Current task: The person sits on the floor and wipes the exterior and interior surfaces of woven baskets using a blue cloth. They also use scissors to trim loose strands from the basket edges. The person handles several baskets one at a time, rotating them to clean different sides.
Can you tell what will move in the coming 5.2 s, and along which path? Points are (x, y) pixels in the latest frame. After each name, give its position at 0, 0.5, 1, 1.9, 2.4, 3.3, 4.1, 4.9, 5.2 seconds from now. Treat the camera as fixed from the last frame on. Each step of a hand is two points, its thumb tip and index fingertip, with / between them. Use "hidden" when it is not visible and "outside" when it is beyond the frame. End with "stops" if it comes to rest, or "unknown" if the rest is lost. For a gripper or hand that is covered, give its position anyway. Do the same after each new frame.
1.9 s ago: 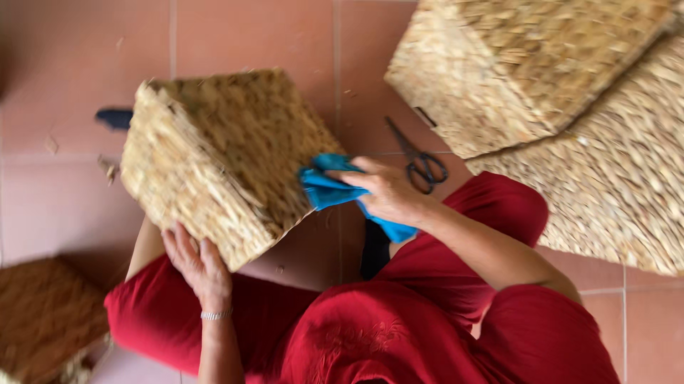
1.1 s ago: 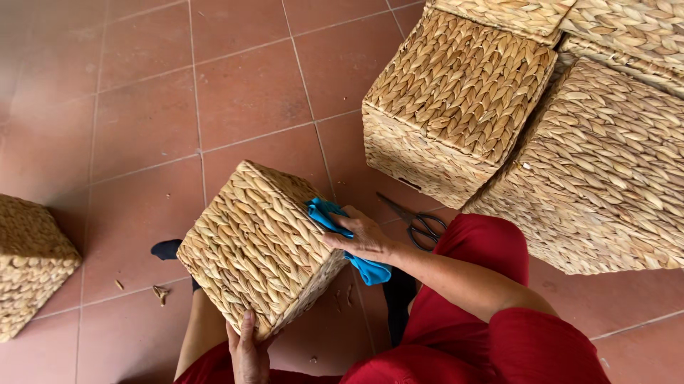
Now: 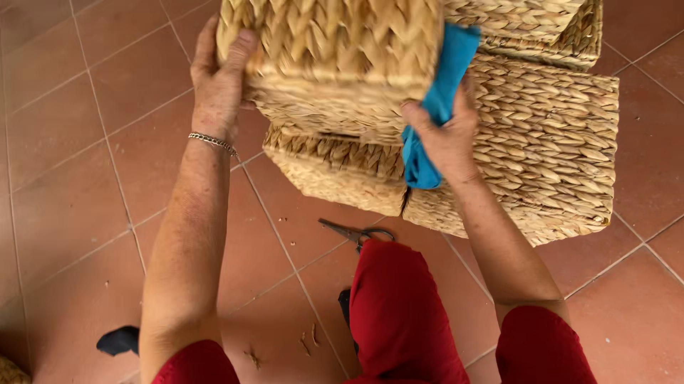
woven basket: (333, 59) (317, 64) (400, 129) stops
woven basket: outside outside outside outside (91, 383) (273, 283) (289, 268) (291, 264) (289, 261)
blue cloth: (438, 107) (409, 104) (371, 154) (250, 276) (244, 248) (257, 290) (266, 270) (299, 247) (278, 224)
left hand: (241, 34)/(208, 9) (246, 60)/(205, 30) (187, 270)/(165, 256) outside outside (242, 353)/(249, 342) (244, 332)/(251, 325) (241, 330)/(247, 321) (240, 329)/(248, 320)
right hand: (401, 107)/(425, 73) (380, 111)/(410, 78) (362, 131)/(375, 121) (255, 286)/(230, 271) (256, 260)/(226, 241) (267, 302)/(245, 293) (288, 270)/(256, 272) (319, 248)/(283, 254) (297, 226)/(271, 228)

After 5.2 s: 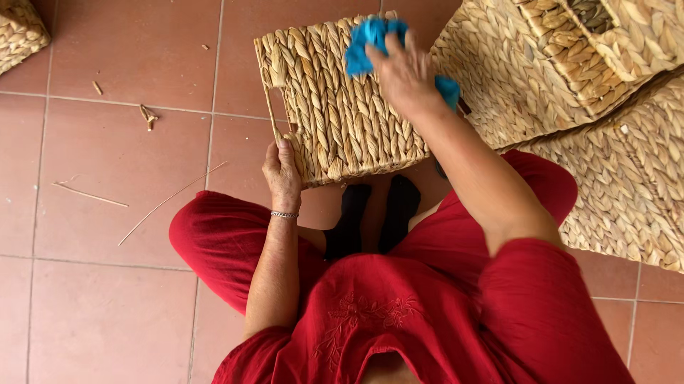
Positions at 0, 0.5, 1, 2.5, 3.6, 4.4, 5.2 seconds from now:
woven basket: (340, 101) (339, 105) (346, 110) (340, 105) (331, 91) (331, 105) (315, 93)
blue cloth: (379, 51) (403, 101) (420, 121) (352, 105) (400, 89) (437, 107) (333, 144)
left hand: (283, 140)/(289, 136) (283, 144)/(288, 139) (289, 143)/(286, 136) (338, 174)/(321, 160) (321, 158)/(304, 147) (249, 99)/(267, 113) (264, 148)/(280, 148)
right hand: (398, 68)/(368, 49) (421, 122)/(388, 102) (422, 135)/(404, 114) (343, 121)/(345, 103) (401, 111)/(387, 80) (430, 87)/(424, 79) (350, 156)/(323, 146)

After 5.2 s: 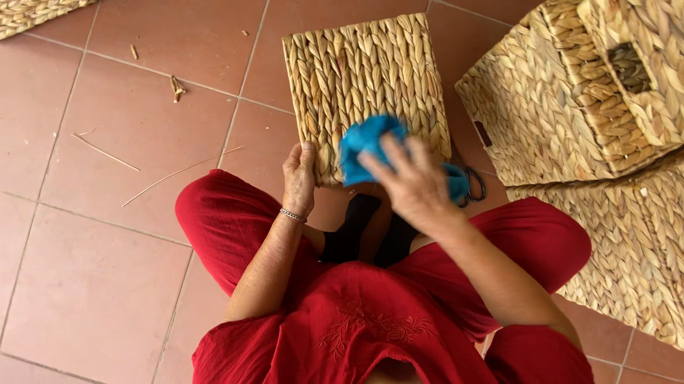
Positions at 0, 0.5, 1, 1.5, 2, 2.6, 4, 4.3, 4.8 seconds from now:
woven basket: (366, 98) (361, 104) (364, 103) (364, 100) (349, 91) (351, 113) (322, 118) (321, 110) (326, 117)
blue cloth: (379, 151) (357, 53) (390, 124) (411, 101) (431, 173) (425, 177) (423, 178) (418, 188) (418, 188)
black-handled scissors: (468, 179) (468, 179) (468, 179) (468, 179) (468, 179) (468, 179) (468, 179) (459, 151) (464, 145)
left hand: (306, 142)/(319, 145) (306, 147)/(317, 152) (311, 145)/(321, 139) (308, 143)/(321, 139) (347, 149)/(342, 148) (381, 179)/(377, 155) (266, 124)/(242, 103) stops
right hand: (393, 166)/(371, 152) (381, 83)/(346, 49) (414, 145)/(375, 124) (426, 125)/(398, 99) (429, 157)/(427, 137) (408, 153)/(417, 129) (433, 158)/(435, 155) (454, 178)/(468, 165) (459, 152)/(474, 149)

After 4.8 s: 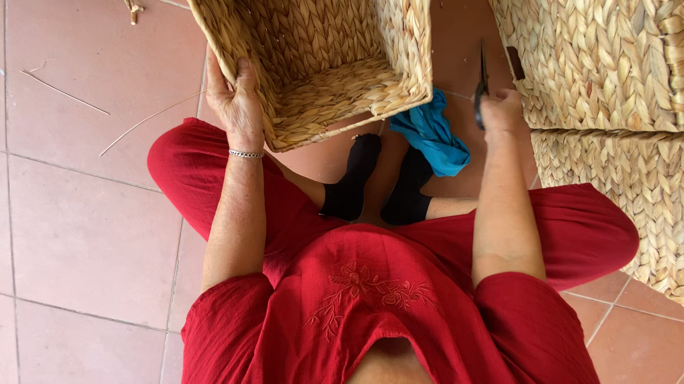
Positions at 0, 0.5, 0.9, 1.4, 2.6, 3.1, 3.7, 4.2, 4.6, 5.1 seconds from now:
woven basket: (321, 53) (322, 56) (317, 63) (323, 66) (318, 51) (311, 48) (315, 43) (307, 28) (283, 18) outside
blue cloth: (431, 133) (431, 133) (431, 133) (431, 133) (431, 133) (431, 133) (424, 141) (315, 95) (396, 31) (320, 77)
black-handled scissors: (482, 87) (477, 128) (450, 132) (440, 130) (501, 60) (480, 85) (496, 83) stops
left hand: (245, 62)/(213, 35) (252, 67)/(219, 43) (269, 91)/(232, 68) (272, 92)/(236, 70) (274, 112)/(227, 67) (267, 118)/(222, 68) (266, 119)/(222, 63) (273, 96)/(221, 53) (265, 85)/(213, 46) (236, 39)/(222, 27)
right hand: (476, 96)/(494, 92) (477, 150)/(493, 104) (465, 163)/(481, 112) (458, 154)/(479, 118) (489, 72)/(501, 51) (474, 106)/(494, 84) (430, 138)/(444, 116) (358, 118)/(354, 87) (400, 31)/(402, 17) (333, 79)/(323, 57)

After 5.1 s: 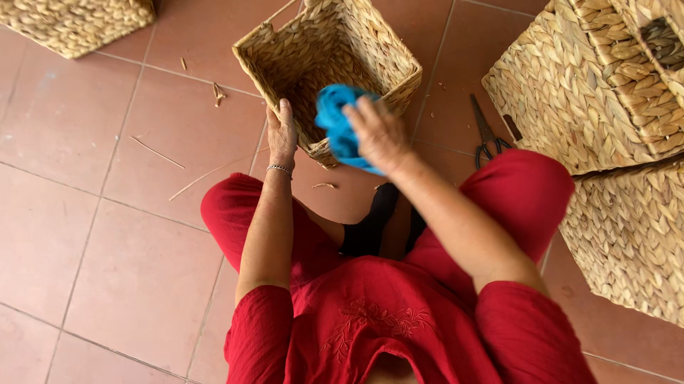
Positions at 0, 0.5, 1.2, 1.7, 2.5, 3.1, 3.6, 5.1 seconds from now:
woven basket: (326, 75) (325, 67) (322, 89) (321, 87) (309, 74) (283, 100) (303, 108) (301, 95)
blue cloth: (344, 123) (407, 40) (394, 91) (407, 58) (339, 132) (378, 69) (363, 87) (366, 98)
left hand: (286, 101)/(276, 94) (312, 104)/(272, 89) (324, 146)/(317, 155) (368, 177)/(350, 167) (326, 155)/(322, 145) (348, 132)/(337, 119) (337, 169)/(317, 168) (318, 162)/(304, 160)
right hand: (354, 129)/(348, 112) (413, 46)/(417, 17) (388, 98)/(393, 75) (400, 68)/(402, 44) (341, 150)/(339, 125) (393, 67)/(396, 40) (378, 78)/(384, 67) (364, 105)/(366, 91)

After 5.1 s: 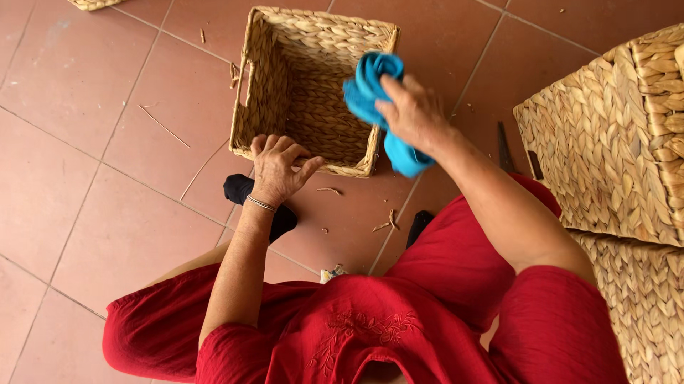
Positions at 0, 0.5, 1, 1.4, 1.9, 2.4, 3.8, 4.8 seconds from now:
woven basket: (312, 91) (312, 86) (335, 86) (322, 101) (318, 100) (323, 105) (318, 94) (318, 94)
blue cloth: (383, 107) (451, 70) (365, 107) (366, 61) (338, 170) (369, 110) (279, 161) (285, 177)
black-handled scissors: (506, 151) (506, 151) (506, 151) (506, 151) (506, 151) (506, 151) (506, 151) (519, 183)
left hand: (321, 162)/(306, 157) (387, 148)/(370, 131) (296, 133)/(300, 132) (287, 145)/(289, 138) (253, 139)/(266, 138) (251, 146)/(262, 145) (274, 159)/(256, 141) (271, 166)/(250, 148)
right hand: (379, 107)/(383, 93) (454, 51)/(461, 34) (373, 121)/(380, 86) (362, 68)/(368, 47) (354, 166)/(345, 157) (374, 120)/(375, 107) (286, 194)/(280, 135) (503, 203)/(527, 197)

